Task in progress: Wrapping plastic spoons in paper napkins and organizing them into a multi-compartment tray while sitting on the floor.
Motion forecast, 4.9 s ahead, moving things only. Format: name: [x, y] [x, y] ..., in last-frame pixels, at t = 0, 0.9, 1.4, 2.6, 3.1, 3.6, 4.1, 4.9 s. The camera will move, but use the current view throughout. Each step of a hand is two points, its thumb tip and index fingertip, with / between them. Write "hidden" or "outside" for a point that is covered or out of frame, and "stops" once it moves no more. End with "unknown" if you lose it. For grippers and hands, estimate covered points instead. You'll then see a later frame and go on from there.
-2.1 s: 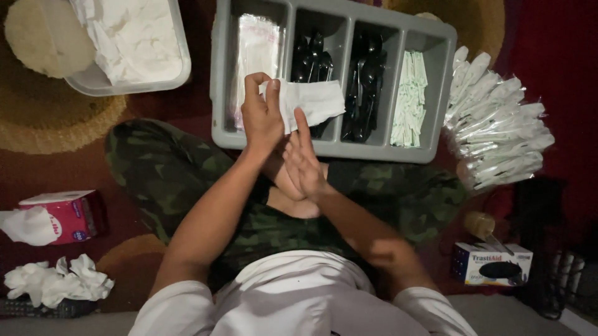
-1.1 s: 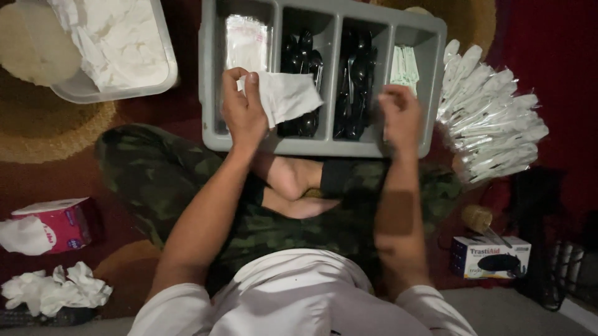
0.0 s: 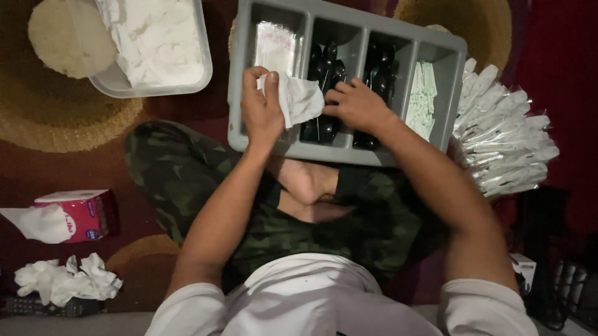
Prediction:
white paper napkin: [295, 99] [302, 105] [304, 106] [296, 108] [307, 98] [325, 96] [320, 100] [318, 82]
black plastic spork: hidden [311, 119] [310, 113] [317, 104] [318, 101] [322, 104] [315, 106] [308, 98]
left hand: [270, 76]/[271, 76] [277, 85]/[276, 86] [288, 90]/[290, 94] [290, 110]/[277, 84] [291, 108]/[276, 83] [295, 117]/[283, 86] [298, 112]/[283, 85] [293, 105]/[271, 78]
right hand: [337, 108]/[328, 111] [326, 110]/[331, 120] [318, 110]/[322, 115] [345, 118]/[326, 103] [361, 101]/[343, 79] [358, 107]/[358, 76] [318, 123]/[325, 95] [357, 126]/[363, 105]

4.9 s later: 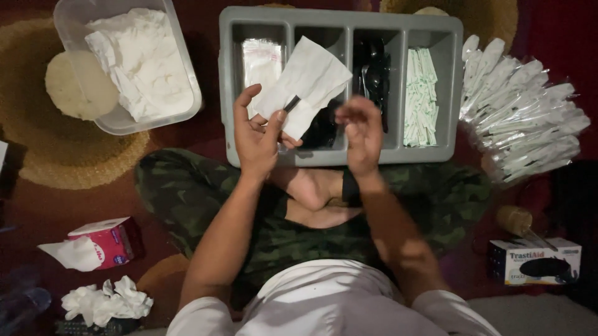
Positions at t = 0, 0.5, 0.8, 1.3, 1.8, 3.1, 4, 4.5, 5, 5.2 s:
white paper napkin: [302, 86] [312, 92] [314, 94] [312, 96] [321, 97] [291, 139] [294, 139] [302, 125] stops
black plastic spork: [293, 103] [306, 109] [310, 111] [313, 109] [322, 112] [295, 150] hidden hidden hidden hidden
left hand: [278, 112]/[255, 89] [294, 119]/[271, 95] [297, 122]/[275, 95] [299, 123]/[279, 99] [311, 128]/[289, 102] [294, 117]/[284, 108] [289, 116]/[283, 107] [290, 114]/[284, 107] [289, 108]/[294, 104] [288, 109]/[294, 102]
right hand: [348, 124]/[351, 102] [327, 129]/[353, 80] [315, 127]/[343, 86] [316, 125]/[355, 83] [309, 127]/[363, 85] [291, 155]/[306, 113] [298, 145]/[294, 118] [309, 137]/[310, 109] [303, 134]/[302, 106] [300, 134]/[300, 106]

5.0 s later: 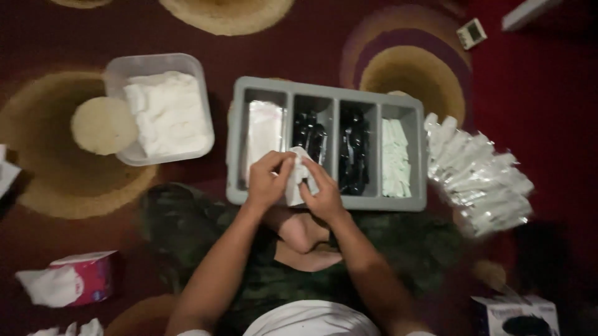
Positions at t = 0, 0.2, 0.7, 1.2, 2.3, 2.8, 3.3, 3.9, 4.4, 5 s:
white paper napkin: [299, 175] [297, 176] [302, 180] [306, 168] [319, 153] [324, 153] [329, 156] [329, 161] [321, 152] [324, 149]
left hand: [292, 160]/[295, 157] [291, 160]/[296, 155] [298, 160]/[294, 144] [298, 166]/[290, 152] [310, 181]/[312, 168] [312, 184]/[314, 175] [313, 194]/[318, 184] [322, 191]/[318, 189] [301, 176]/[300, 176] [301, 169]/[297, 167]
right hand: [301, 183]/[302, 160] [298, 183]/[300, 159] [300, 185]/[303, 163] [301, 184]/[307, 160] [314, 174]/[323, 150] [315, 171]/[326, 146] [316, 173]/[336, 152] [314, 174]/[332, 155] [312, 170]/[331, 149] [311, 166]/[335, 144]

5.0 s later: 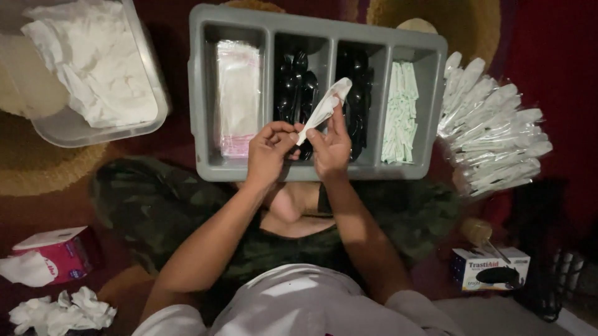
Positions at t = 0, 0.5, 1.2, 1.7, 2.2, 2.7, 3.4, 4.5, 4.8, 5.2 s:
white paper napkin: [324, 108] [330, 109] [396, 101] [427, 129] [444, 124] [488, 130] [500, 133] [413, 128] [397, 131] [394, 131]
black plastic spork: hidden [322, 120] [386, 110] [410, 120] [432, 130] [478, 135] [489, 139] hidden hidden hidden
green and white toothpick packet: hidden hidden hidden hidden hidden hidden hidden [407, 146] [389, 148] hidden
left hand: [294, 136]/[290, 132] [297, 138]/[300, 137] [278, 133]/[276, 126] [253, 124]/[250, 117] [238, 132]/[232, 119] [388, 150]/[396, 143] [401, 126]/[396, 124] [409, 144]/[414, 135] [396, 146]/[398, 134] [244, 121]/[233, 115]
right hand: [307, 130]/[338, 100] [307, 132]/[343, 101] [371, 119]/[416, 100] [401, 142]/[446, 127] [419, 135]/[466, 123] [473, 143]/[510, 127] [482, 145]/[525, 124] [398, 152]/[429, 120] [385, 152]/[417, 125] [377, 149]/[413, 120]

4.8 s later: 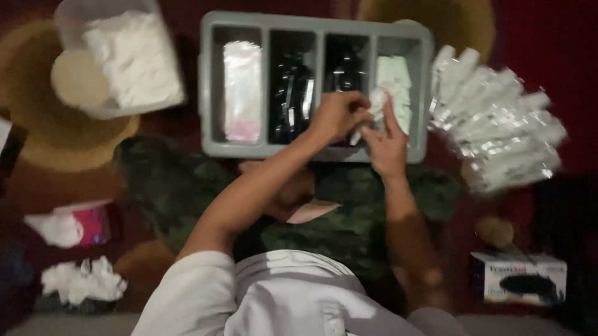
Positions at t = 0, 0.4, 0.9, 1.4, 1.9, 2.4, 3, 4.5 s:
white paper napkin: [373, 110] [368, 108] [365, 106] [355, 109] [366, 111] [365, 120] [389, 116] [325, 140]
green and white toothpick packet: [364, 124] hidden hidden hidden hidden hidden [384, 126] [324, 156]
clear plastic sleeve: hidden [236, 89] [236, 89] [235, 93] [287, 109] [335, 131] [343, 146] [298, 97]
left hand: [368, 119]/[369, 108] [240, 108]/[231, 103] [235, 111]/[234, 118] [224, 101]/[228, 95] [287, 115]/[287, 103] [335, 131]/[336, 118] [329, 137]/[346, 154] [310, 100]/[300, 93]
right hand: [365, 131]/[390, 102] [355, 127]/[383, 95] [353, 125]/[379, 97] [347, 126]/[372, 94] [353, 136]/[382, 104] [351, 143]/[383, 109] [373, 137]/[407, 104] [325, 164]/[330, 130]

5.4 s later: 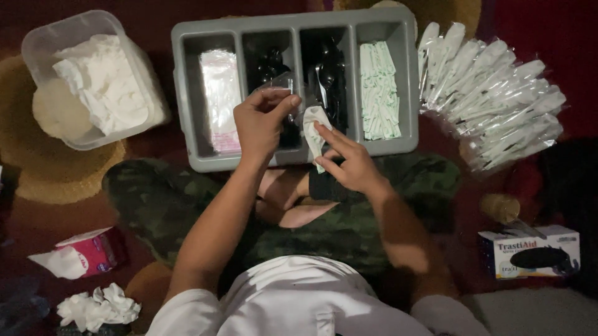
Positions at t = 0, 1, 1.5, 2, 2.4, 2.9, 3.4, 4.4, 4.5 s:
white paper napkin: [315, 134] [312, 137] [313, 140] [310, 138] [309, 132] [310, 124] [290, 102] [287, 93] [287, 90]
green and white toothpick packet: [318, 151] [316, 154] [318, 157] [318, 157] [316, 152] [317, 146] [304, 121] [304, 113] [304, 112]
clear plastic sleeve: [283, 96] [284, 103] [288, 105] [287, 105] [292, 103] [293, 91] [277, 85] [283, 86] [285, 85]
left hand: [299, 99]/[286, 93] [304, 122]/[296, 108] [301, 126]/[298, 111] [300, 132]/[300, 116] [305, 136]/[306, 119] [322, 138]/[315, 128] [309, 113]/[297, 107] [316, 124]/[305, 123] [318, 129]/[307, 124]
right hand: [319, 158]/[317, 125] [319, 161]/[313, 127] [321, 162]/[313, 142] [323, 162]/[316, 139] [320, 158]/[330, 135] [320, 150]/[337, 127] [327, 141]/[325, 137] [324, 144]/[338, 125] [324, 142]/[341, 119]

